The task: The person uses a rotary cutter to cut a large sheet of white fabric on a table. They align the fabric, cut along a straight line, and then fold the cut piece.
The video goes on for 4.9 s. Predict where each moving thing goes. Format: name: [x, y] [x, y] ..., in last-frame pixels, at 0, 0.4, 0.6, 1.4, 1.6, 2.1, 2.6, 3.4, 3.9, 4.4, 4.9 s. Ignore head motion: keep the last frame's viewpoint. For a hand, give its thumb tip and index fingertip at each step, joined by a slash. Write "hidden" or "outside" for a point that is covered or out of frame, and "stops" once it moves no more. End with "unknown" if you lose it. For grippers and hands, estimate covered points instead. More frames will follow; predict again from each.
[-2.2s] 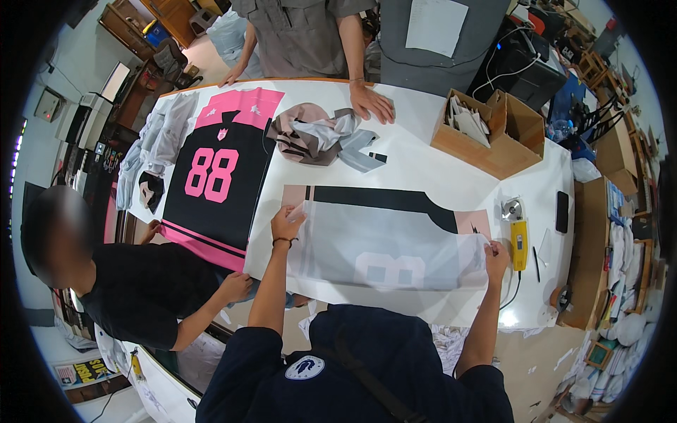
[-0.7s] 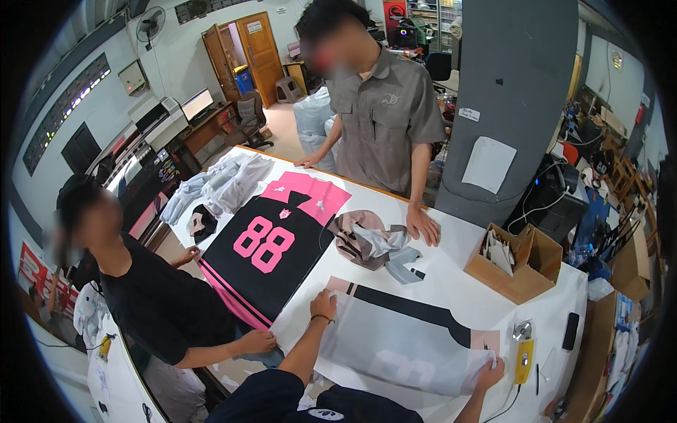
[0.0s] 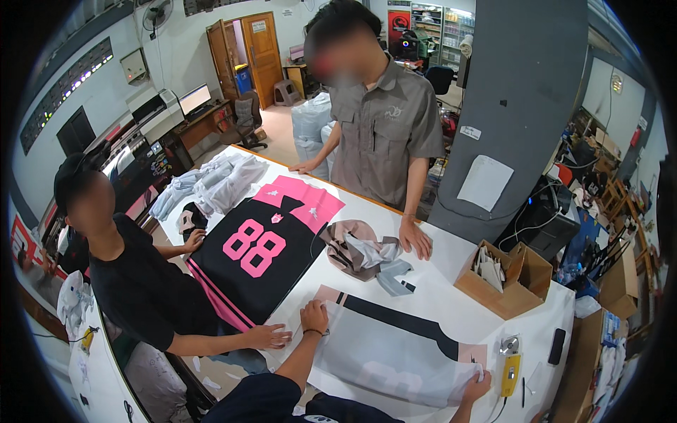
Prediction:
pale gray jersey fabric panel with number 8: [397, 352] [394, 351] [396, 351] [386, 357] [385, 355] [385, 354] [384, 354] [380, 346] [382, 343] [382, 345] [373, 349]
left hand: [324, 307]/[320, 305] [323, 307]/[320, 305] [323, 307]/[320, 305] [315, 301]/[314, 297] [315, 295]/[314, 290] [317, 291]/[315, 288] [317, 291]/[316, 287] [301, 346]/[289, 340] [299, 341]/[287, 337] [314, 345]/[306, 339] [296, 317]/[289, 315]
right hand: [478, 375]/[483, 373] [478, 375]/[484, 372] [478, 375]/[484, 372] [479, 371]/[482, 371] [483, 364]/[486, 364] [482, 353]/[486, 354] [481, 352]/[486, 353] [449, 379]/[466, 371] unknown

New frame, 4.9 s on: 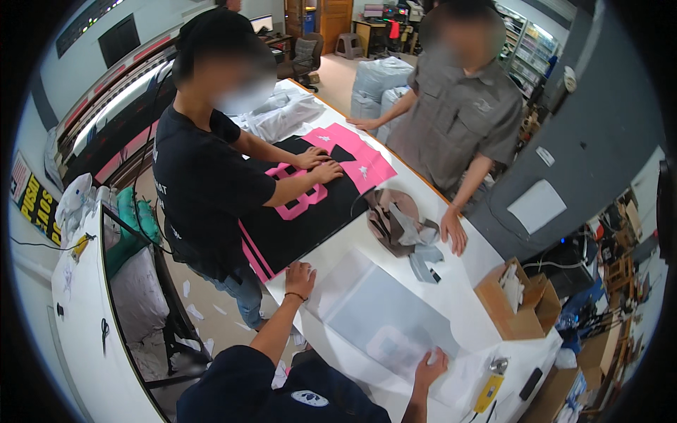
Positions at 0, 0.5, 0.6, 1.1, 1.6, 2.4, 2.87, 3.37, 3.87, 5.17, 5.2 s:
left hand: [315, 273]/[309, 269] [324, 274]/[317, 272] [324, 276]/[317, 274] [324, 276]/[317, 275] [324, 277]/[318, 276] [324, 269]/[317, 267] [321, 284]/[314, 279] [319, 295]/[309, 290] [317, 292]/[306, 284] [302, 290]/[294, 286] [302, 291]/[294, 286]
right hand: [429, 350]/[438, 347] [354, 174]/[357, 174] [348, 165]/[352, 165] [340, 166]/[344, 164] [344, 165]/[349, 164] [397, 302]/[399, 305] [447, 384]/[453, 385] [441, 398]/[451, 398] [447, 397]/[459, 400] [449, 403]/[457, 402] [447, 404]/[456, 402]

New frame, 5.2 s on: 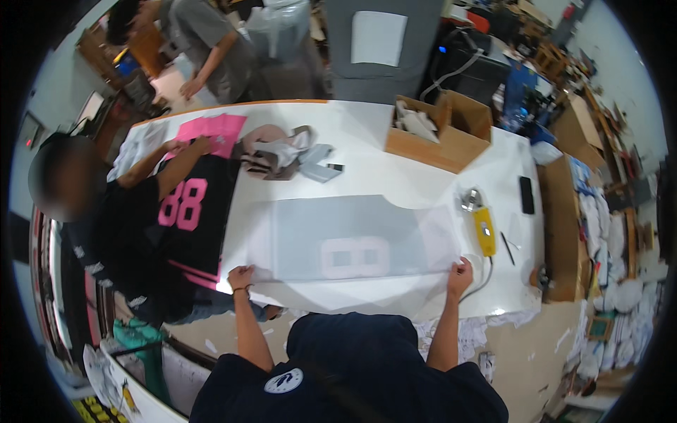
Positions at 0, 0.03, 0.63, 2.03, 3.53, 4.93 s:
white curved neckline template: [514, 231] [514, 231] [514, 231] [514, 231] [507, 215] [444, 267]
left hand: [254, 265]/[247, 267] [254, 265]/[247, 267] [258, 262]/[252, 266] [232, 267]/[224, 265] [391, 261]/[390, 257] [405, 278]/[406, 270]
right hand: [457, 262]/[464, 256] [456, 263]/[463, 257] [458, 262]/[464, 254] [499, 265]/[499, 267] [505, 223]/[516, 222] [451, 271]/[456, 269]

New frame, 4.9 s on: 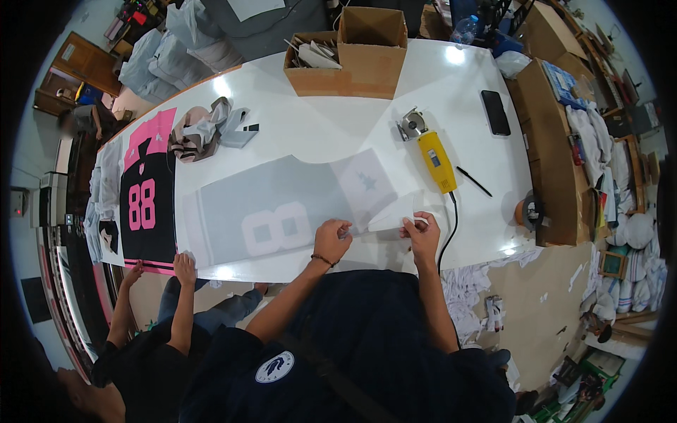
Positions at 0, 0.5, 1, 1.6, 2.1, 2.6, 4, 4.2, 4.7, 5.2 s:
white curved neckline template: [392, 216] [389, 217] [387, 216] [385, 215] [381, 215] stops
right hand: [407, 220]/[415, 216] [402, 222]/[411, 216] [398, 223]/[409, 215] [396, 224]/[408, 217] [391, 227]/[403, 217] stops

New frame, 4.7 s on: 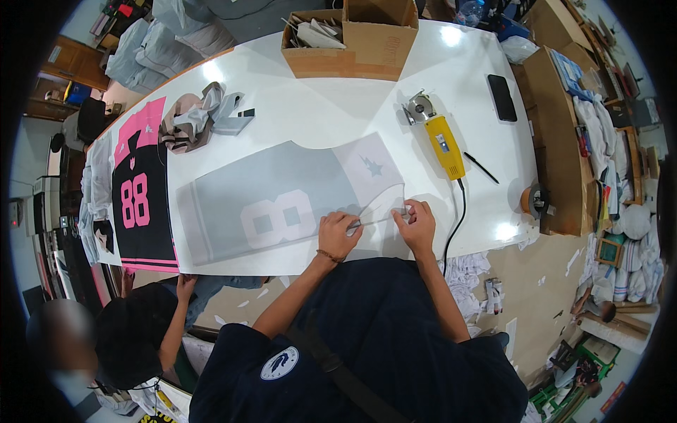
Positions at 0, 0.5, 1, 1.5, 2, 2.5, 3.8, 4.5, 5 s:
white curved neckline template: [385, 204] [385, 204] [386, 204] [388, 201] [389, 200] [388, 201] [396, 194] [387, 203] [392, 200]
black pen: [481, 167] [481, 167] [481, 167] [481, 167] [481, 167] [481, 167] [374, 197] [413, 179] [500, 172]
left hand: [361, 228]/[356, 221] [361, 228]/[357, 221] [367, 231]/[366, 216] [386, 241]/[387, 218] [387, 241]/[388, 218] [389, 245]/[387, 217] [394, 252]/[387, 226] [392, 248]/[387, 220] [390, 225]/[387, 213]
right hand: [395, 214]/[406, 204] [396, 213]/[407, 204] [397, 213]/[407, 204] [396, 212]/[407, 203] [400, 211]/[409, 203] [484, 181]/[493, 174] [369, 208]/[370, 206] [404, 183]/[404, 182] [489, 177]/[493, 188]

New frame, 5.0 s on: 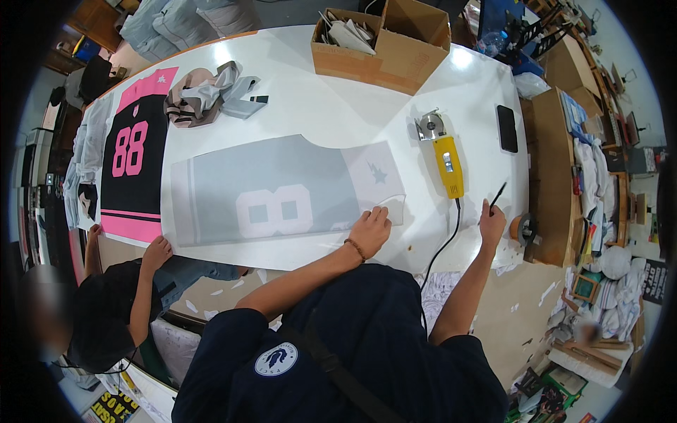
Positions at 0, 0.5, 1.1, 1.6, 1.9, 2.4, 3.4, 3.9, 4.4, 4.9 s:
yellow electric rotary cutter: [445, 160] [445, 160] [447, 191] [385, 278] [368, 268] [374, 261] [375, 252] [374, 248] [371, 266] [360, 270]
white curved neckline template: [390, 209] [397, 213] [288, 115] [282, 122] stops
black pen: [496, 198] [490, 198] [482, 197] stops
left hand: [384, 234]/[383, 222] [387, 229]/[393, 213] [282, 114]/[279, 114] [299, 196]/[294, 178] [297, 201]/[292, 181] [300, 202]/[295, 183] [302, 205]/[298, 185] [303, 204]/[299, 185] [310, 212]/[308, 195] [351, 233]/[350, 228]
right hand: [484, 201]/[486, 212] [460, 168]/[472, 165] [435, 201]/[441, 189] [374, 296]/[398, 273] [361, 289]/[389, 268] [367, 282]/[395, 260] [368, 273]/[395, 249] [367, 269]/[394, 246] [360, 285]/[390, 266] [343, 286]/[377, 273]

